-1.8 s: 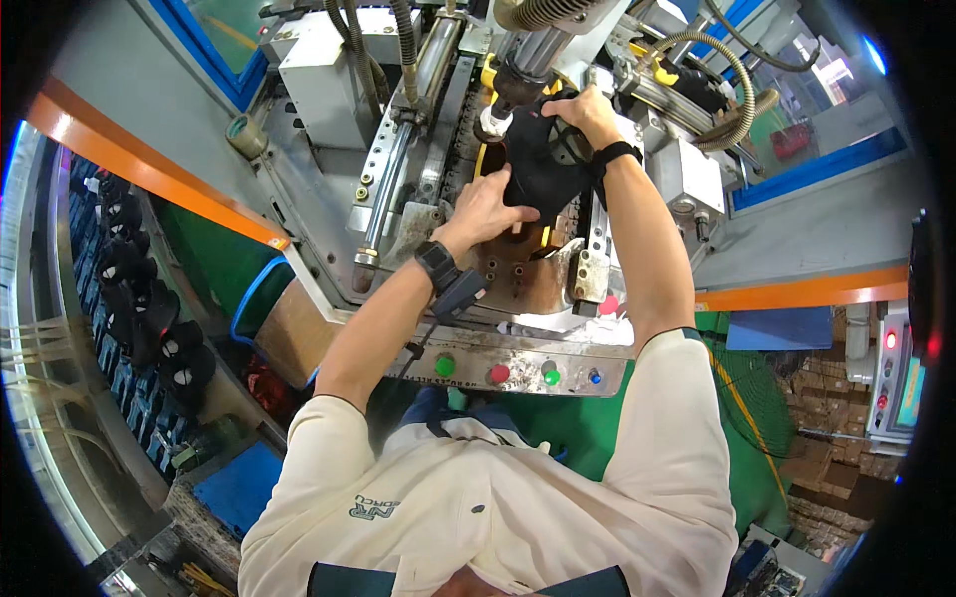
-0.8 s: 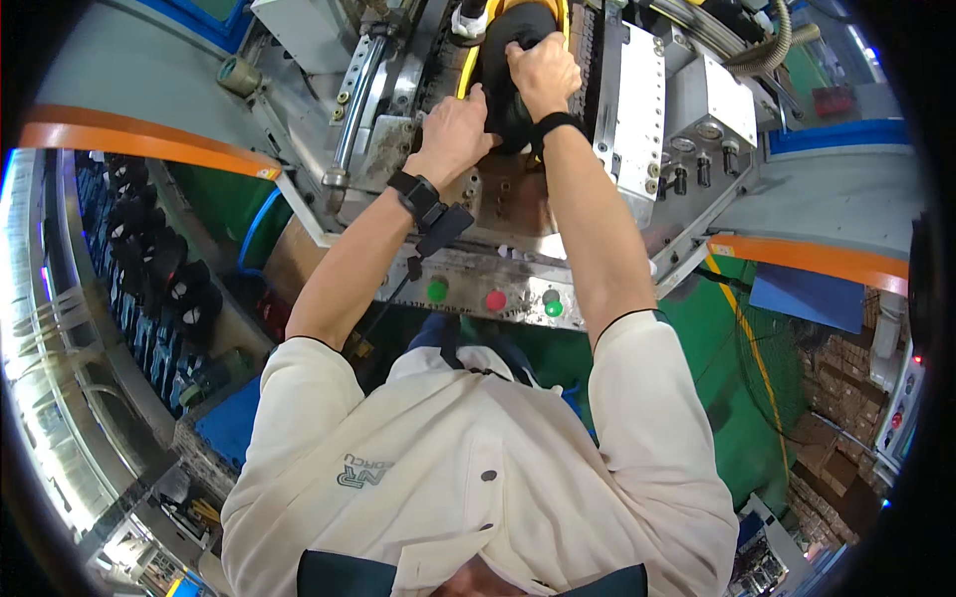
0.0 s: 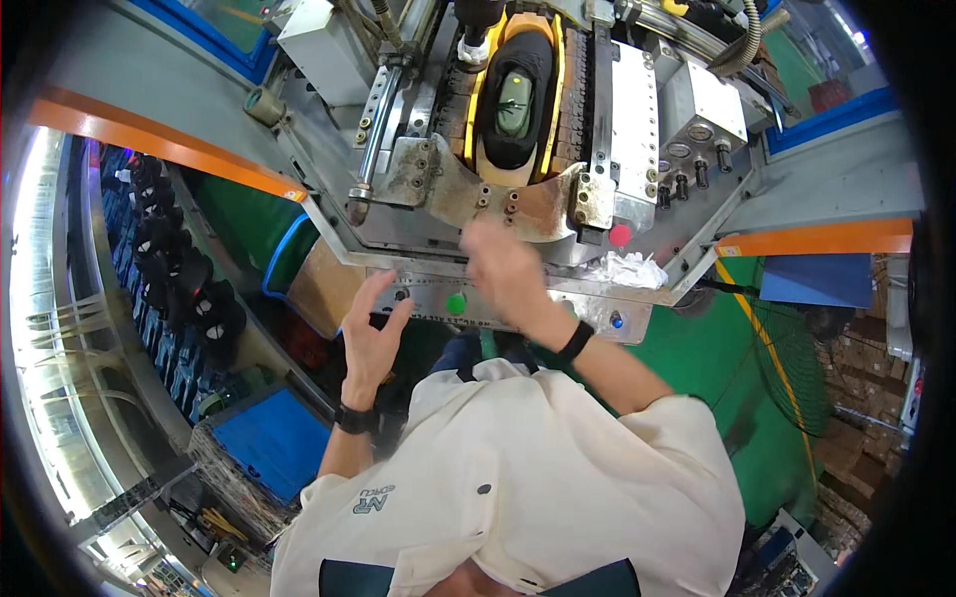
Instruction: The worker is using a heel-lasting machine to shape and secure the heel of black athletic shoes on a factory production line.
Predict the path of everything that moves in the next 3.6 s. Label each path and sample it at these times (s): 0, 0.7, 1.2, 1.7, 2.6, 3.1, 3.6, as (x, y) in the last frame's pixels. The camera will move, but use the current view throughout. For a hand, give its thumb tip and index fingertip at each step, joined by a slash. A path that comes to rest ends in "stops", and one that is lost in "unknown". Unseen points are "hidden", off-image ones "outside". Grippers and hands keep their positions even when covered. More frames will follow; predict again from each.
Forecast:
black athletic shoe on green last: (704, 9) (704, 9) (704, 9) (704, 9) (704, 9) (634, 115) (570, 73)
left hand: (406, 305)/(394, 274) (420, 332)/(411, 308) (462, 356)/(454, 333) (521, 367)/(518, 337) (681, 274)/(685, 257) (650, 152)/(606, 132) (583, 110)/(551, 89)
right hand: (478, 262)/(470, 238) outside outside (866, 359)/(870, 316) (767, 330)/(761, 322) (732, 228)/(720, 216) (602, 108)/(585, 122)

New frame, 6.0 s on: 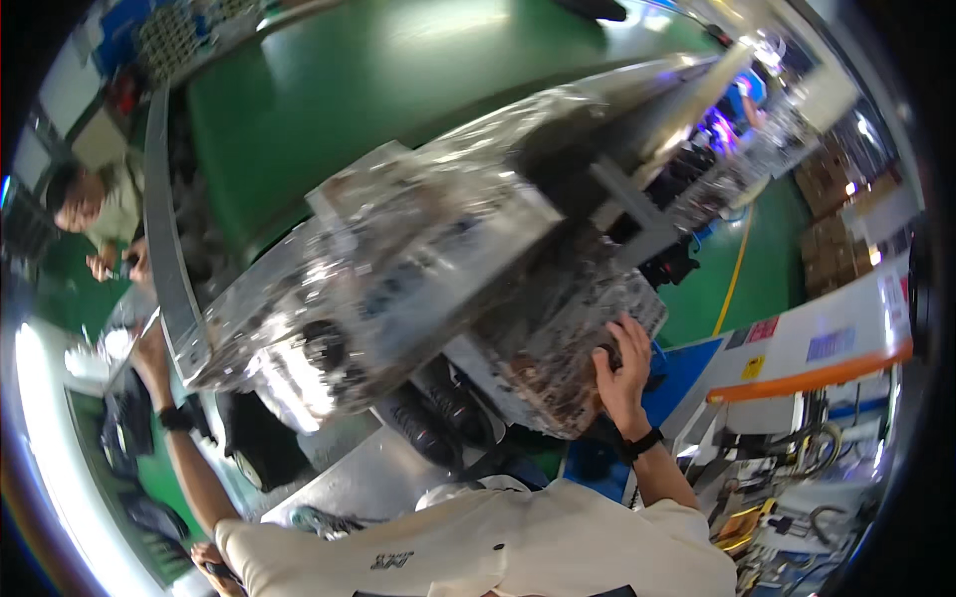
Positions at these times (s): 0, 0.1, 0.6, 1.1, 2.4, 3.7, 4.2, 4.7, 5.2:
black athletic shoe on green last: (595, 7) (595, 7) (595, 7) outside outside (622, 369) (712, 505) (738, 590) (731, 551)
left hand: (149, 327)/(141, 314) (102, 289)/(94, 267) (588, 39)/outside (577, 24)/outside (373, 3)/outside (610, 400)/(634, 350) (695, 518)/(703, 483) (712, 596)/(730, 577) (707, 490)/(705, 485)
right hand: (602, 349)/(615, 325) (628, 333)/(641, 312) (643, 299)/(656, 285) (645, 308)/(655, 294) (640, 293)/(648, 286) (646, 410)/(658, 352) (698, 545)/(738, 525) outside (754, 545)/(751, 556)

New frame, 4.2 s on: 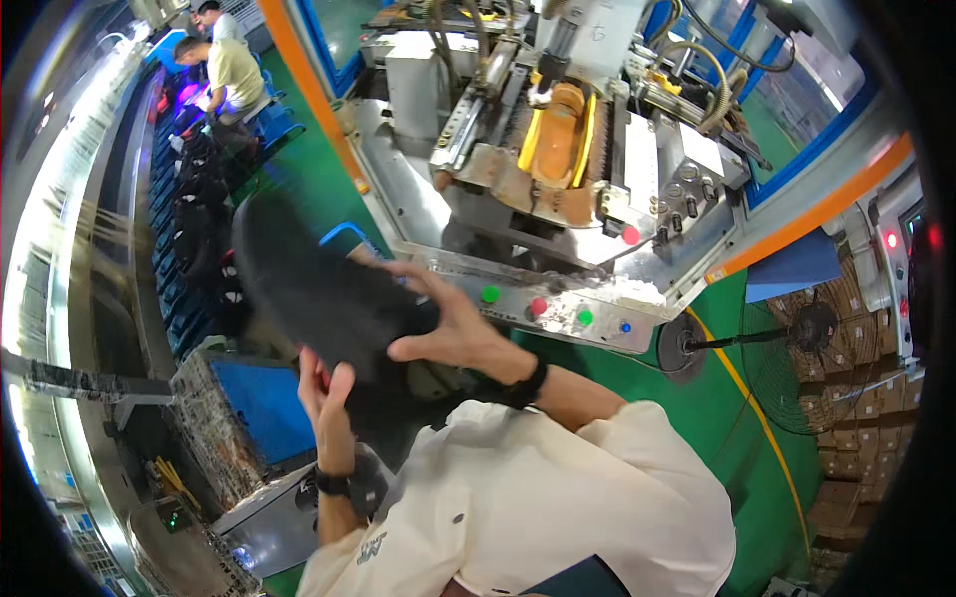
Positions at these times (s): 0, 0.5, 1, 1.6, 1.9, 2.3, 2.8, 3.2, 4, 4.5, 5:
black athletic shoe on green last: (347, 321) (608, 146) (568, 141) (555, 149) (557, 140) (564, 134) stops
left hand: (344, 365)/(326, 331) (593, 211)/(576, 170) (404, 254)/(406, 249) (399, 297)/(399, 295) (403, 311)/(401, 307) (430, 310)/(428, 305) (498, 341)/(499, 301) (483, 340)/(473, 305) (433, 392)/(422, 367) (468, 376)/(468, 349) (615, 295)/(625, 278)
right hand: (393, 347)/(387, 262) (633, 144)/(644, 135) (569, 103)/(591, 101) (551, 122)/(571, 118) (557, 123)/(578, 111) outside (596, 7)/outside (602, 9)/outside (573, 381)/(569, 379) (555, 473)/(553, 472) (594, 430)/(590, 427)

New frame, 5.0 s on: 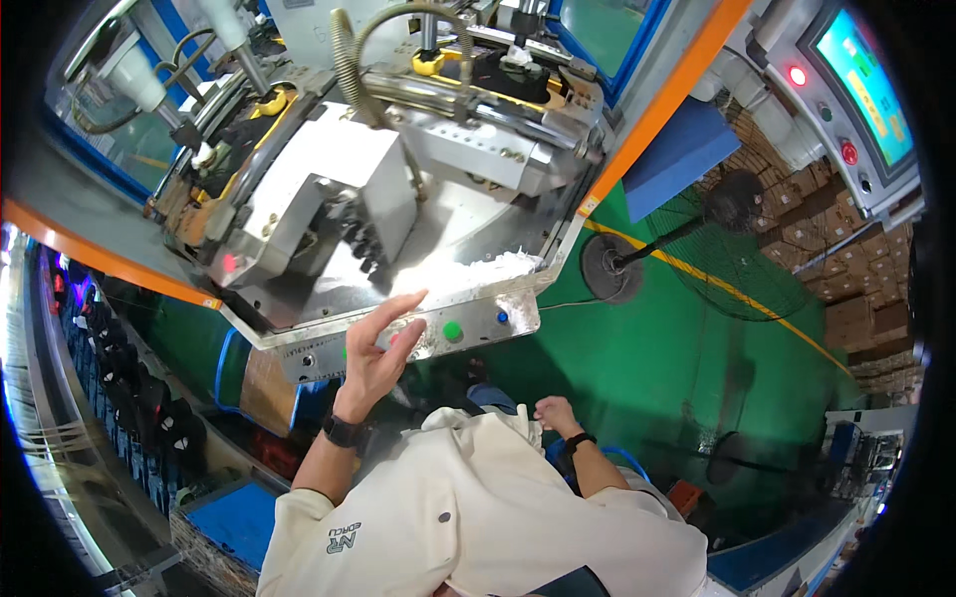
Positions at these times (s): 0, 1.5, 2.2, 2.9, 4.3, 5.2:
black athletic shoe on green last: (500, 78) (355, 146) (358, 126) (339, 113) outside outside
left hand: (418, 324)/(422, 299) (358, 167)/(331, 166) (359, 129)/(341, 129) (343, 133)/(320, 114) outside unknown
right hand: (540, 408)/(535, 407) (480, 243)/(475, 237) (369, 129)/(377, 164) (364, 145)/(353, 154) (214, 536)/(205, 531) (191, 530)/(177, 520)

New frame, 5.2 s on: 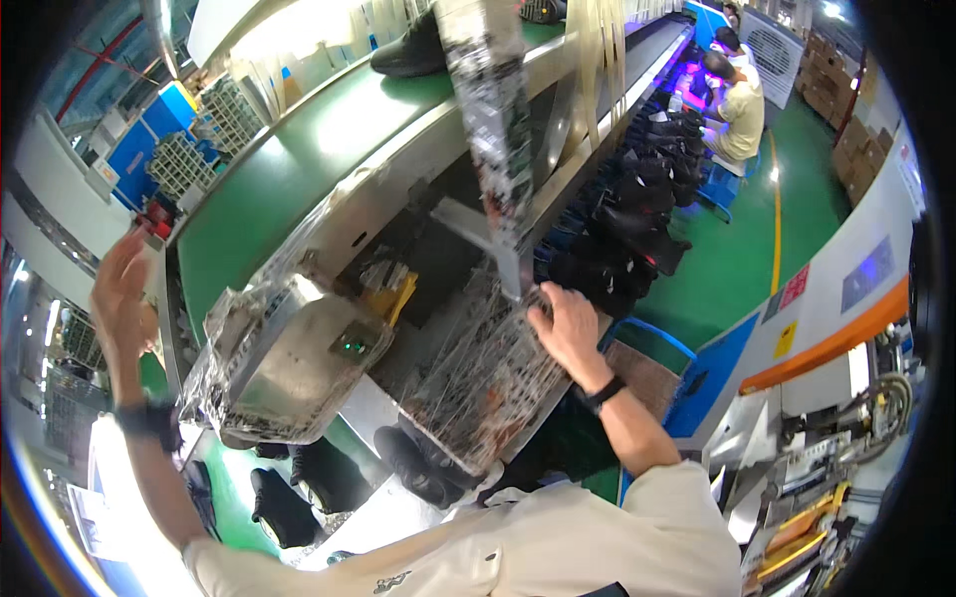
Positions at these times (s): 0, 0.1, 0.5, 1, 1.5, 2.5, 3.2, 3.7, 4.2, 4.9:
black athletic shoe with red accents: (418, 48) (418, 48) (418, 48) (427, 56) (311, 120) (519, 403) (568, 428) outside (803, 560) (790, 535)
left hand: (135, 256)/(133, 233) (221, 159)/(212, 140) (399, 62)/(371, 26) (379, 66)/(369, 43) (300, 138)/(283, 76) (524, 427)/(530, 349) (523, 426)/(502, 375) outside/(761, 583) (774, 578)/(801, 548) (747, 553)/(762, 540)
right hand: (533, 310)/(547, 287) (529, 321)/(542, 291) (526, 331)/(540, 300) (523, 334)/(536, 301) (526, 329)/(540, 297) (616, 461)/(617, 353) (588, 438)/(629, 406) outside/(742, 596) (817, 559)/(814, 568) (800, 524)/(808, 541)

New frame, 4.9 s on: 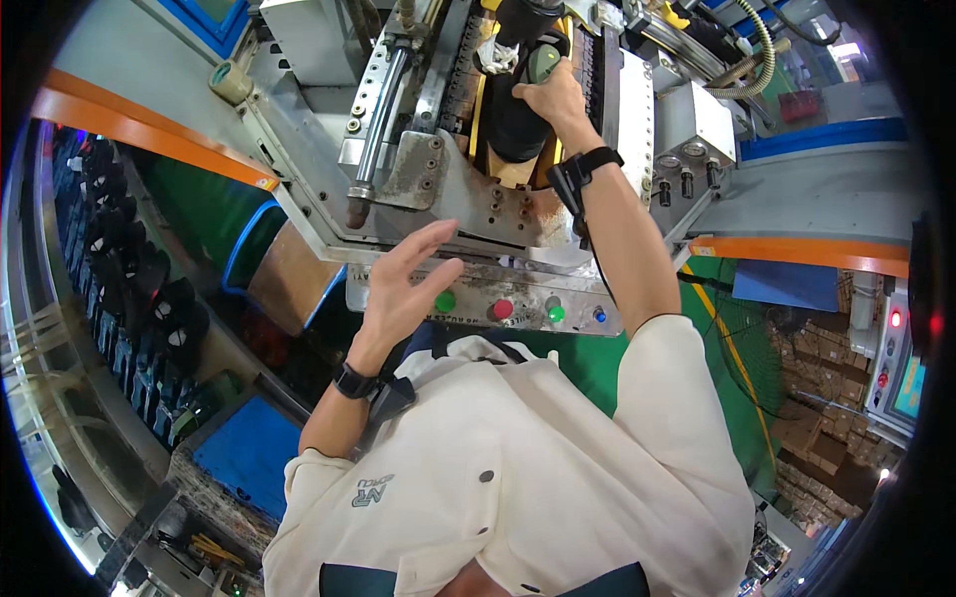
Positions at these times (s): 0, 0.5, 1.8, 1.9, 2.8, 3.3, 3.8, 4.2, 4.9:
black athletic shoe on green last: (695, 33) (695, 33) (695, 33) (695, 33) (695, 33) (695, 33) (695, 33) (646, 148) (571, 77)
left hand: (454, 266)/(450, 224) (396, 303)/(396, 280) (444, 339)/(442, 303) (437, 338)/(431, 307) (586, 374)/(589, 344) (585, 340)/(586, 313) (674, 242)/(668, 221) (654, 176)/(627, 155) (588, 70)/(568, 60)
right hand: (513, 83)/(563, 61) (508, 105)/(557, 68) outside outside unknown

